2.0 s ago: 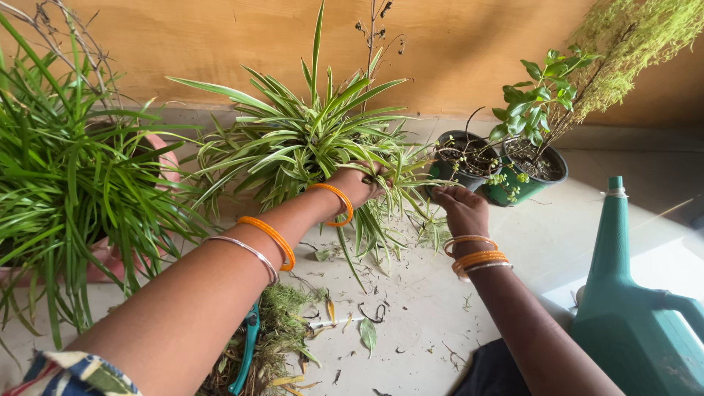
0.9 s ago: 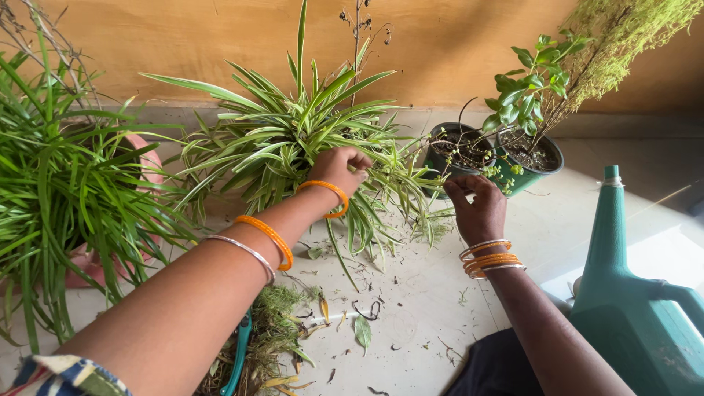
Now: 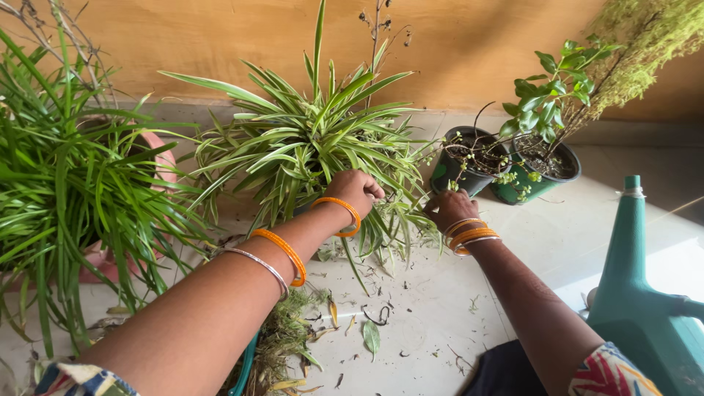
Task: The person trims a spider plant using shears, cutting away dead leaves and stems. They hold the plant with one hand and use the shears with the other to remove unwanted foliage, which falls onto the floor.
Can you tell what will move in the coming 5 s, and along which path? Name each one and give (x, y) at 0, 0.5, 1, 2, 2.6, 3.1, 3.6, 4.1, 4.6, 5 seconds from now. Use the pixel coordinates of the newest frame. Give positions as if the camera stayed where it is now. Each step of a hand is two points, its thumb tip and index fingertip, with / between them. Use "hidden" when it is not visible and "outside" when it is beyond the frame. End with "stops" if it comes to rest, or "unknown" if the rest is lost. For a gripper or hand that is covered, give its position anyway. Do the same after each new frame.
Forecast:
teal pruning shears: (248, 361) (248, 361) (248, 361) hidden hidden hidden hidden hidden hidden (360, 291)
left hand: (372, 197)/(381, 198) (365, 198)/(378, 199) (374, 212)/(377, 212) (415, 212)/(417, 217) (413, 223)/(411, 212) (414, 207)/(415, 211) (418, 216)/(415, 210) (417, 232)/(414, 224) (413, 235)/(410, 223) (419, 214)/(411, 211)
right hand: (424, 216)/(426, 212) (437, 230)/(435, 217) (442, 230)/(440, 229) (477, 251)/(470, 245) (376, 384)/(373, 369) (391, 293)/(392, 279) (265, 281)/(263, 265) (240, 302)/(235, 288) (300, 296)/(297, 283) (379, 270)/(378, 261)

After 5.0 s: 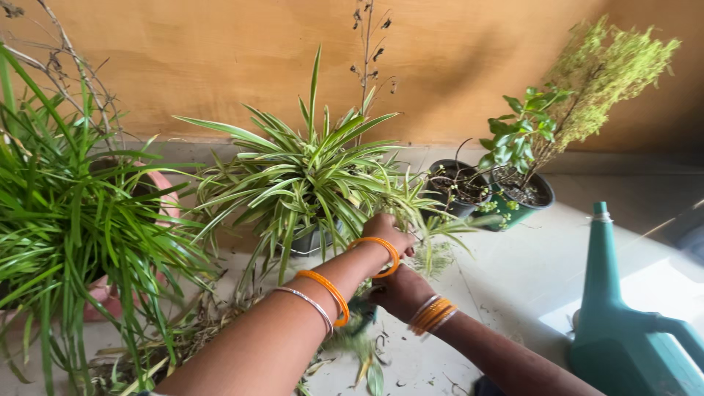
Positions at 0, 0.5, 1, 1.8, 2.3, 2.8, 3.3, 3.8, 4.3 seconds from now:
teal pruning shears: (361, 314) (438, 273) (465, 220) (486, 216) (451, 246) (468, 241) (465, 306) (453, 294) (429, 255)
left hand: (409, 240)/(402, 238) (408, 231)/(410, 231) (413, 234)/(418, 241) (417, 226)/(419, 229) (403, 241)/(399, 227) (414, 242)/(399, 232) (395, 231)/(394, 235) (423, 207)/(424, 207) (418, 195)/(424, 194)
right hand: (374, 296)/(373, 288) (448, 245)/(457, 241) (474, 168)/(466, 181) (482, 219)/(465, 220) (465, 263)/(473, 257) (478, 257)/(488, 249) (453, 321)/(459, 321) (434, 293)/(432, 293) (413, 262)/(429, 256)

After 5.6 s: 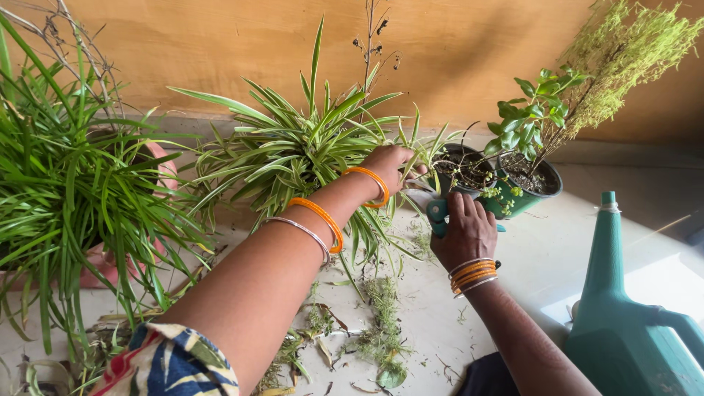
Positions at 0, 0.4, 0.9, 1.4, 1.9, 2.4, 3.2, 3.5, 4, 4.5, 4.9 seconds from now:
teal pruning shears: (438, 211) (436, 206) (435, 204) (439, 202) (465, 242) (453, 273) (439, 300) (435, 301) (438, 309) (426, 312) (418, 328)
left hand: (410, 181)/(412, 166) (400, 175)/(412, 165) (400, 179)/(409, 163) (402, 174)/(413, 168) (408, 199)/(413, 187) (380, 182)/(370, 192) (347, 196)/(351, 199) (329, 222)/(338, 224) (336, 208)/(346, 197) (337, 210)/(334, 205) (343, 219)/(336, 224)
right hand: (439, 225)/(448, 201) (442, 220)/(444, 195) (445, 221)/(448, 198) (445, 216)/(446, 197) (455, 254)/(464, 242) (436, 275)/(431, 264) (450, 293)/(421, 280) (436, 306)/(412, 275) (437, 320)/(416, 289) (423, 324)/(404, 305) (413, 340)/(398, 320)

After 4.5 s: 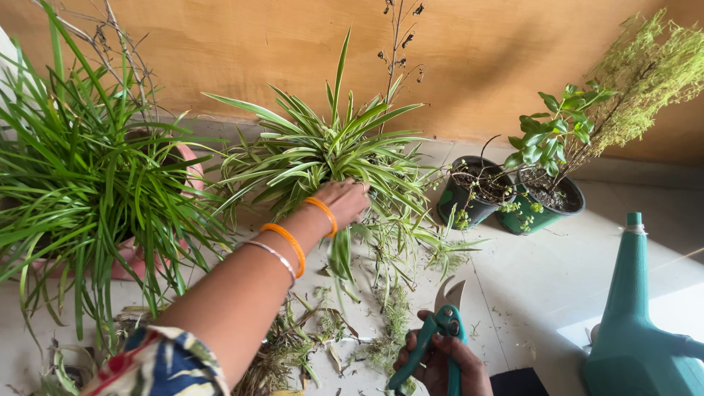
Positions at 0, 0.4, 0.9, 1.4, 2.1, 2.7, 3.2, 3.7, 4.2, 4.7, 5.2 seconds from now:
teal pruning shears: (444, 326) (435, 341) (428, 295) (421, 250) (430, 261) (457, 308) (474, 323) (472, 325) (455, 301) (439, 276) (438, 273)
left hand: (358, 217)/(355, 212) (364, 226)/(357, 231) (406, 217)/(411, 228) (396, 219)/(411, 227) (402, 214)/(409, 225) (401, 175)/(405, 178) (399, 222)/(399, 221) (407, 248)/(405, 236) (426, 230)/(423, 226) (429, 232)/(422, 227) (432, 233)/(421, 228)
right hand: (440, 337)/(421, 317) (429, 353)/(415, 332) (415, 306)/(414, 279) (398, 262)/(420, 258) (409, 269)/(422, 278) (440, 311)/(434, 306) (458, 324)/(451, 319) (455, 328)/(450, 322) (435, 303)/(437, 307) (419, 276)/(428, 284) (417, 274)/(426, 283)

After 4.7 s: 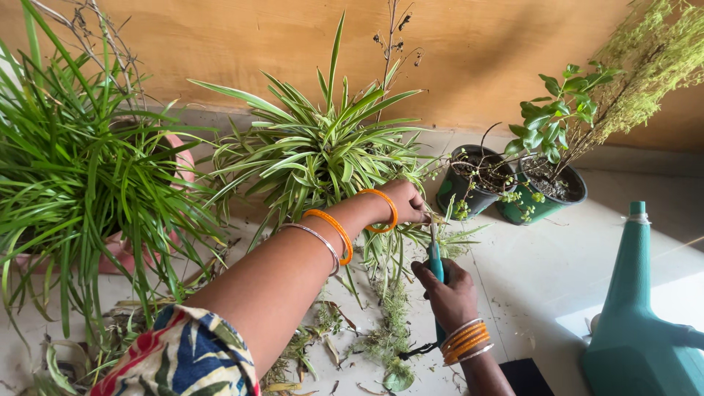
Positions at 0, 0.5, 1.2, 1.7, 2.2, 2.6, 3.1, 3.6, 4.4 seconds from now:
teal pruning shears: (436, 266) (434, 263) (451, 263) (444, 282) (429, 275) (429, 275) (425, 269) (441, 276) (453, 299)
left hand: (426, 221)/(419, 217) (428, 222)/(417, 218) (407, 222)/(418, 220) (393, 238)/(399, 234) (409, 233)/(408, 228) (407, 237)/(405, 231) (405, 232)/(405, 226) (407, 232)/(406, 224) (410, 204)/(407, 206)
right hand: (415, 266)/(424, 274) (413, 264)/(422, 273) (433, 267)/(436, 285) (423, 287)/(439, 289) (409, 283)/(428, 278) (407, 281)/(427, 283) (411, 279)/(427, 281) (423, 283)/(420, 288) (440, 300)/(430, 305)

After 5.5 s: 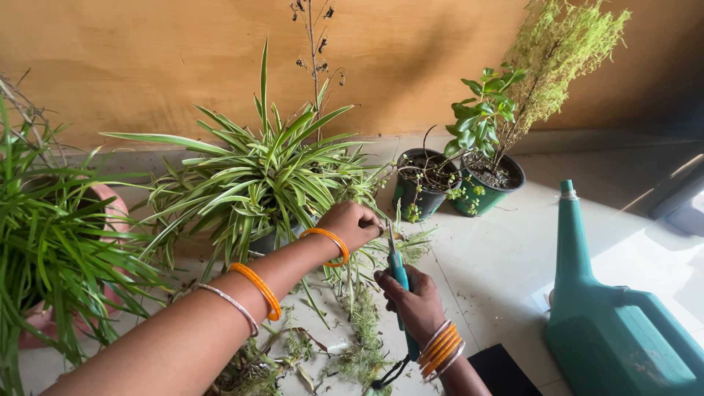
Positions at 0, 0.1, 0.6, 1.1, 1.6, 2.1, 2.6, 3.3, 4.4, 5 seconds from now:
teal pruning shears: (397, 270) (396, 268) (397, 269) (417, 273) (433, 293) (425, 309) (433, 320) (429, 318) (334, 187) (331, 208)
left hand: (380, 232)/(377, 229) (377, 231)/(375, 230) (382, 231)/(381, 228) (382, 218)/(382, 215) (294, 209)/(294, 210) (220, 245)/(230, 246) (234, 199)/(229, 198) (294, 210)/(299, 209) (289, 208)/(287, 199) (277, 196)/(283, 201)
right hand: (377, 274)/(384, 285) (377, 275)/(385, 285) (376, 276)/(384, 291) (405, 273)/(396, 282) (423, 292)/(410, 298) (412, 311)/(406, 309) (415, 326)/(414, 317) (409, 326)/(412, 315) (323, 208)/(322, 196) (320, 229)/(315, 212)

